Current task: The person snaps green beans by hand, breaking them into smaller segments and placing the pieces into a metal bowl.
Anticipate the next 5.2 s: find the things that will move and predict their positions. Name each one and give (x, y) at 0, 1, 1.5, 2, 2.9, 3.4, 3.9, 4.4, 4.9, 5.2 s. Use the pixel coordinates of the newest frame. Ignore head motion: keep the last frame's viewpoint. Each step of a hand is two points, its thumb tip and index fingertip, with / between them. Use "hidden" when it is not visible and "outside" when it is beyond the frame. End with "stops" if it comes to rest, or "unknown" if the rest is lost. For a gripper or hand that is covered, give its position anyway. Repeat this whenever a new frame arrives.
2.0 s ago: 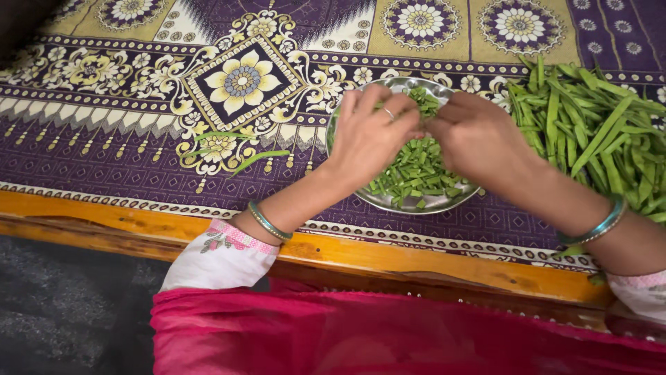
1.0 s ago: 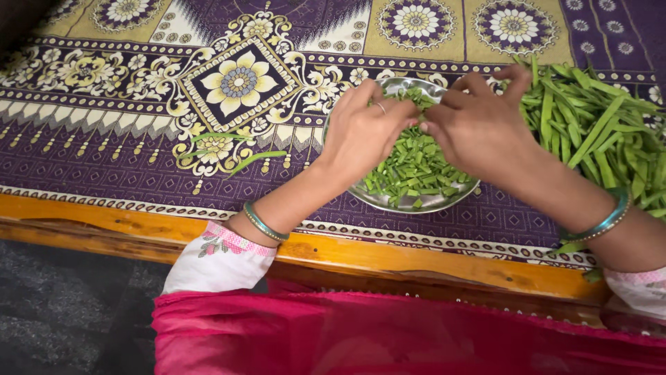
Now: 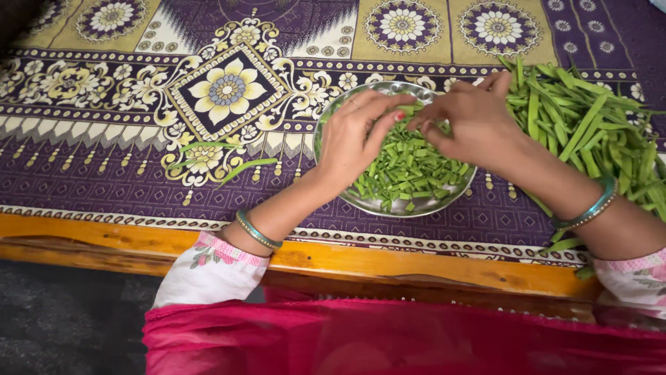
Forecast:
green bean pod: (408, 109) (408, 112) (404, 118) (397, 125) hidden hidden hidden hidden hidden hidden
left hand: (402, 117)/(409, 104) (401, 118)/(401, 111) (399, 122)/(404, 113) (391, 127)/(394, 115) (395, 131)/(391, 128) (405, 133)/(398, 122) (402, 125)/(391, 129) (407, 116)/(402, 133) (226, 121)/(221, 119) (214, 127)/(215, 122)
right hand: (426, 131)/(420, 129) (416, 121)/(408, 127) (434, 141)/(420, 133) (422, 138)/(404, 133) (405, 135)/(414, 124) (430, 126)/(427, 122) (419, 127)/(418, 111) (418, 125)/(422, 112) (432, 148)/(418, 145) (422, 148)/(416, 140)

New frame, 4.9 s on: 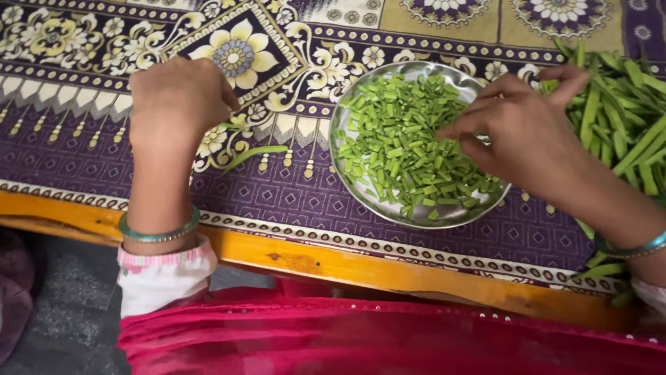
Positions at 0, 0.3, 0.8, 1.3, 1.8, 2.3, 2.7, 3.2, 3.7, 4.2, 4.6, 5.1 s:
slender green bean pod: (228, 125) (228, 125) hidden hidden hidden hidden hidden hidden hidden (442, 120) hidden hidden
left hand: (230, 100)/(224, 97) (218, 105)/(219, 99) (236, 130)/(226, 115) (219, 102)/(211, 91) (403, 99)/(398, 85) (456, 137)/(456, 124) (457, 134)/(465, 130) (416, 72)/(415, 60) (412, 132)/(421, 121) (424, 124)/(433, 102) (433, 134)/(450, 113) (431, 136)/(443, 123)
right hand: (460, 143)/(445, 138) (449, 143)/(443, 133) (446, 132)/(451, 123) (442, 126)/(460, 111) (442, 118)/(443, 95) (477, 140)/(470, 130) (480, 135)/(458, 132) (482, 80)/(478, 76) (280, 73)/(267, 40) (459, 131)/(458, 120) (451, 138)/(455, 125) (460, 139)/(452, 124)

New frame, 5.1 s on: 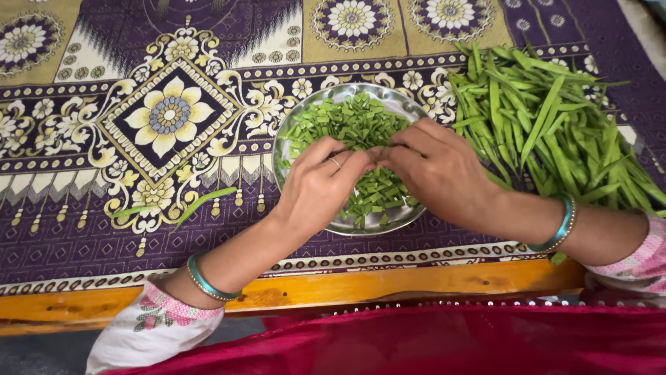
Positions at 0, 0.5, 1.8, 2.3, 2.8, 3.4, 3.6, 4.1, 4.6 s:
slender green bean pod: hidden hidden hidden (350, 152) (373, 159) (369, 145) (337, 158) (363, 147) (370, 155)
left hand: (366, 169)/(373, 157) (366, 157)/(367, 148) (365, 157)/(362, 151) (362, 154)/(366, 148) (365, 161)/(367, 149) (367, 157)/(353, 158) (369, 160)/(359, 160) (355, 150)/(364, 132) (365, 159)/(364, 152)
right hand: (393, 167)/(382, 155) (391, 161)/(382, 154) (381, 160)/(379, 151) (390, 140)/(388, 133) (380, 163)/(379, 154) (383, 150)/(369, 145) (405, 93)/(400, 94) (373, 154)/(375, 143) (375, 162)/(373, 152)

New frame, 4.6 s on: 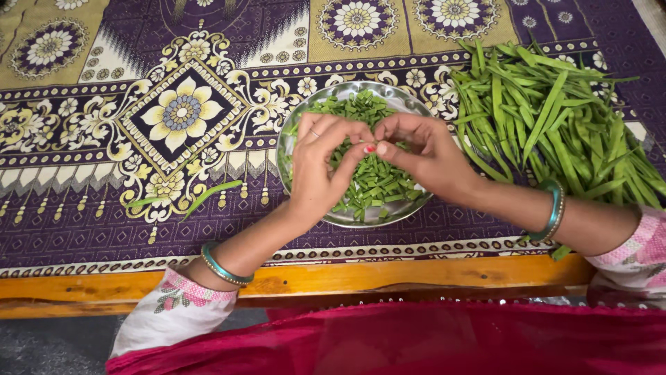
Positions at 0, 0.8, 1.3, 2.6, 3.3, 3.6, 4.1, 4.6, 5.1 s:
long curved green bean pod: (209, 192) (209, 192) (209, 192) (209, 192) (258, 116) (380, 137) (379, 153) (396, 152) hidden
left hand: (368, 147)/(367, 140) (363, 148)/(366, 138) (364, 157)/(356, 159) (192, 168)/(197, 161) (264, 133)/(255, 125) (353, 125)/(349, 120) (370, 151)/(369, 134) (389, 154)/(387, 146) (318, 87)/(317, 84)
right hand: (378, 150)/(376, 142) (377, 151)/(383, 143) (376, 157)/(378, 147) (411, 185)/(417, 174) (417, 180)/(422, 171) (415, 163)/(407, 131) (414, 156)/(410, 147) (405, 154)/(397, 149) (385, 152)/(382, 144)

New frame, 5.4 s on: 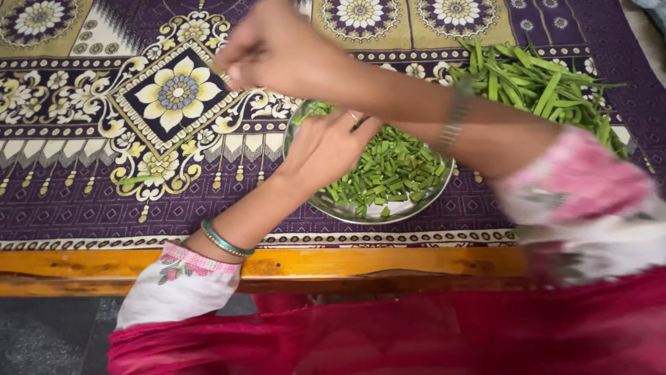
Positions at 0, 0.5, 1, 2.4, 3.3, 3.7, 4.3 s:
long curved green bean pod: hidden hidden hidden (377, 114) hidden hidden (356, 126)
left hand: (356, 132)/(370, 123) (364, 122)/(360, 110) (374, 138)/(362, 127) (356, 121)/(369, 106) (361, 141)/(364, 129) (362, 141)/(367, 135) (373, 126)/(367, 121)
right hand: (239, 74)/(226, 62) (303, 81)/(298, 68) (386, 137)/(387, 124) (392, 138)/(393, 129) (386, 140)/(388, 134) (393, 144)/(389, 140) (400, 119)/(403, 119)

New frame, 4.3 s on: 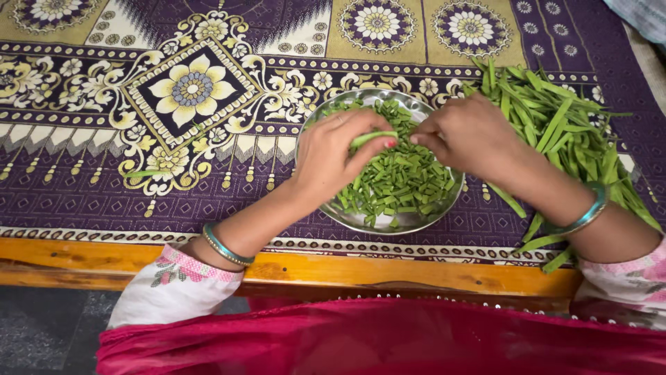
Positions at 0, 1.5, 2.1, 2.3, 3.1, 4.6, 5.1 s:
long curved green bean pod: (373, 135) (395, 125) (387, 128) hidden hidden (390, 138) hidden
left hand: (391, 138)/(385, 132) (386, 135)/(374, 138) (370, 132)/(391, 108) (365, 141)/(393, 110) (382, 144)/(375, 135) (383, 137)/(389, 122) (378, 141)/(386, 127)
right hand: (415, 132)/(418, 133) (400, 132)/(394, 134) (392, 147)/(397, 133) (388, 148)/(399, 137) (396, 146)/(396, 143) (399, 154)/(404, 139) (399, 142)/(400, 136)

